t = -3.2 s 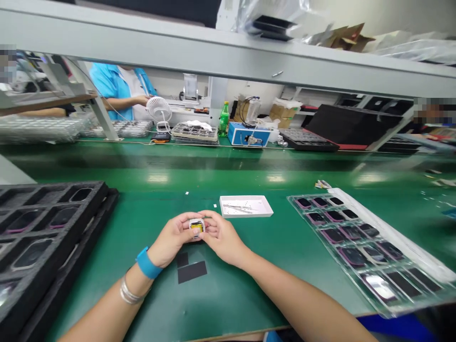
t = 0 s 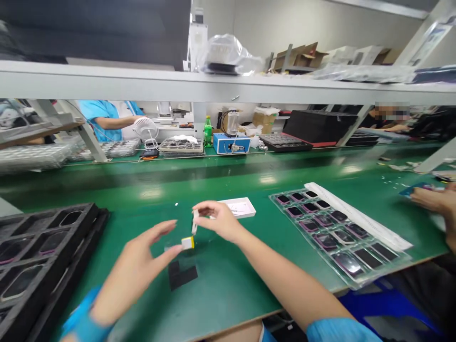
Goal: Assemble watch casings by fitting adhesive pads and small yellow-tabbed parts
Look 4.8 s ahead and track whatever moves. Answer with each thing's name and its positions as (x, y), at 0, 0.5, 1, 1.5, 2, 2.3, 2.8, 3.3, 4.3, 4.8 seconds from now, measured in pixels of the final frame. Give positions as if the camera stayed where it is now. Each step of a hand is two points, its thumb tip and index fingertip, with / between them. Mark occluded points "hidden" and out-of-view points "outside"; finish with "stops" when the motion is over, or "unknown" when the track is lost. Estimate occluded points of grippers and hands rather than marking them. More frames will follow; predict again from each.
white watch casing with yellow-tabbed battery: (195, 222) (180, 231) (181, 235) (182, 235) (181, 233) (183, 234) (185, 234) (186, 238) (179, 232) (185, 238)
right hand: (195, 221)/(195, 209) (192, 233)/(191, 231) (188, 240)/(186, 239) (188, 241)/(188, 239) (222, 208)/(218, 210) (195, 231)/(191, 233) (194, 231)/(191, 236) (189, 234)/(187, 235) (194, 239)/(190, 230) (191, 237)/(191, 235)

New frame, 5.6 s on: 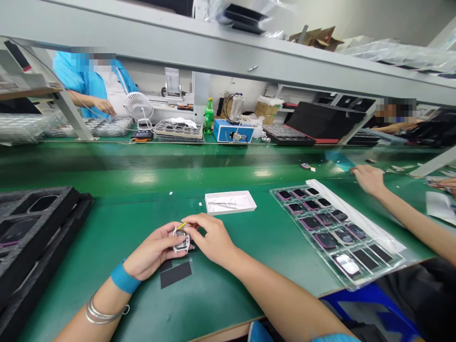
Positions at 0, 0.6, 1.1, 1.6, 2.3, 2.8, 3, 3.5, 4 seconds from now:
white watch casing with yellow-tabbed battery: (181, 241) (179, 242) (154, 230) (150, 251) (161, 241) (174, 242) stops
small black adhesive pad: (169, 265) (169, 265) (169, 265) (169, 265) (179, 244) stops
left hand: (188, 238)/(190, 229) (189, 236)/(188, 231) (161, 224)/(162, 220) (160, 245)/(166, 241) (171, 234)/(173, 229) (183, 234)/(182, 231) stops
right hand: (187, 227)/(181, 223) (185, 228)/(179, 223) (172, 251)/(171, 252) (170, 255)/(167, 258) (184, 234)/(186, 237) (177, 240)/(185, 233) (177, 240)/(183, 235) (179, 239)/(181, 238) (179, 237)/(183, 219)

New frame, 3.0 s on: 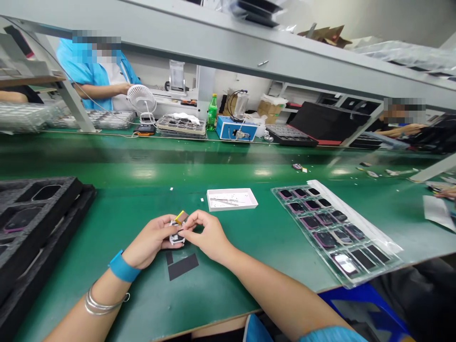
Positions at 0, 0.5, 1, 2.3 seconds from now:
white watch casing with yellow-tabbed battery: (177, 236) (177, 234) (178, 235) (180, 223)
left hand: (187, 227)/(185, 224) (187, 225)/(185, 224) (187, 227)/(186, 224) (183, 222)/(188, 212)
right hand: (180, 233)/(186, 229) (182, 232)/(184, 232) (182, 231)/(186, 213) (185, 226)/(180, 224)

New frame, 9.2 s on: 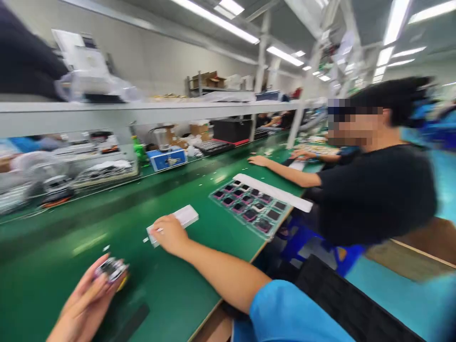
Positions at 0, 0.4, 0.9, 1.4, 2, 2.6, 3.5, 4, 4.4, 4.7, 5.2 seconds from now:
purple watch casing with yellow-tabbed battery: (112, 271) (111, 275) (115, 276) (112, 274) (112, 275) (116, 273) (115, 273) (113, 278) (116, 283) (115, 281) (101, 277)
left hand: (109, 275)/(108, 258) (108, 280)/(109, 258) (113, 279)/(113, 259) (113, 278)/(114, 260) (114, 277)/(115, 259) (117, 276)/(118, 260) (111, 274)/(113, 259) (111, 282)/(116, 262) (115, 284)/(122, 263) (110, 284)/(117, 264) (98, 281)/(106, 262)
right hand: (149, 236)/(149, 236) (124, 265)/(119, 265) (127, 268)/(123, 275) (119, 275)/(116, 273) (120, 276)/(118, 275) (122, 275)/(126, 274) (156, 217)/(159, 221) (123, 260)/(124, 261) (116, 276)/(117, 274) (113, 282)/(117, 258) (121, 263)/(125, 253)

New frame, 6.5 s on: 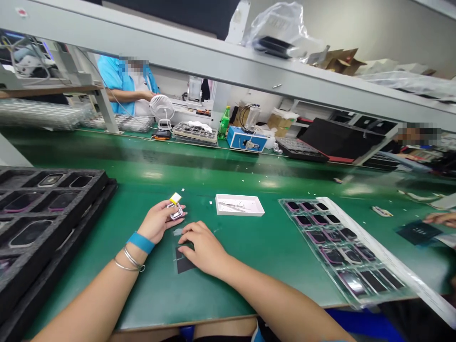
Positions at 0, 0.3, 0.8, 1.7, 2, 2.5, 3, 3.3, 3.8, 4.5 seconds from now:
purple watch casing with yellow-tabbed battery: (175, 212) (178, 214) (180, 215) (192, 225) stops
small black adhesive pad: (179, 254) (179, 254) (185, 243) (195, 225) (194, 226) (194, 227) (194, 227) (193, 226) hidden hidden
left hand: (182, 208)/(180, 204) (184, 210)/(182, 204) (186, 212)/(184, 206) (201, 221)/(200, 215) (202, 221)/(201, 216) (201, 221)/(200, 217) (201, 222)/(200, 217) (202, 221)/(200, 216) (202, 222)/(201, 216) (203, 225)/(202, 219)
right hand: (180, 248)/(179, 248) (178, 249)/(179, 250) (181, 248)/(182, 249) (198, 226)/(200, 224) (198, 226)/(198, 225) (196, 227)/(199, 224) (197, 227)/(199, 225) (197, 228)/(197, 227) (199, 218)/(200, 215) (200, 218)/(197, 218)

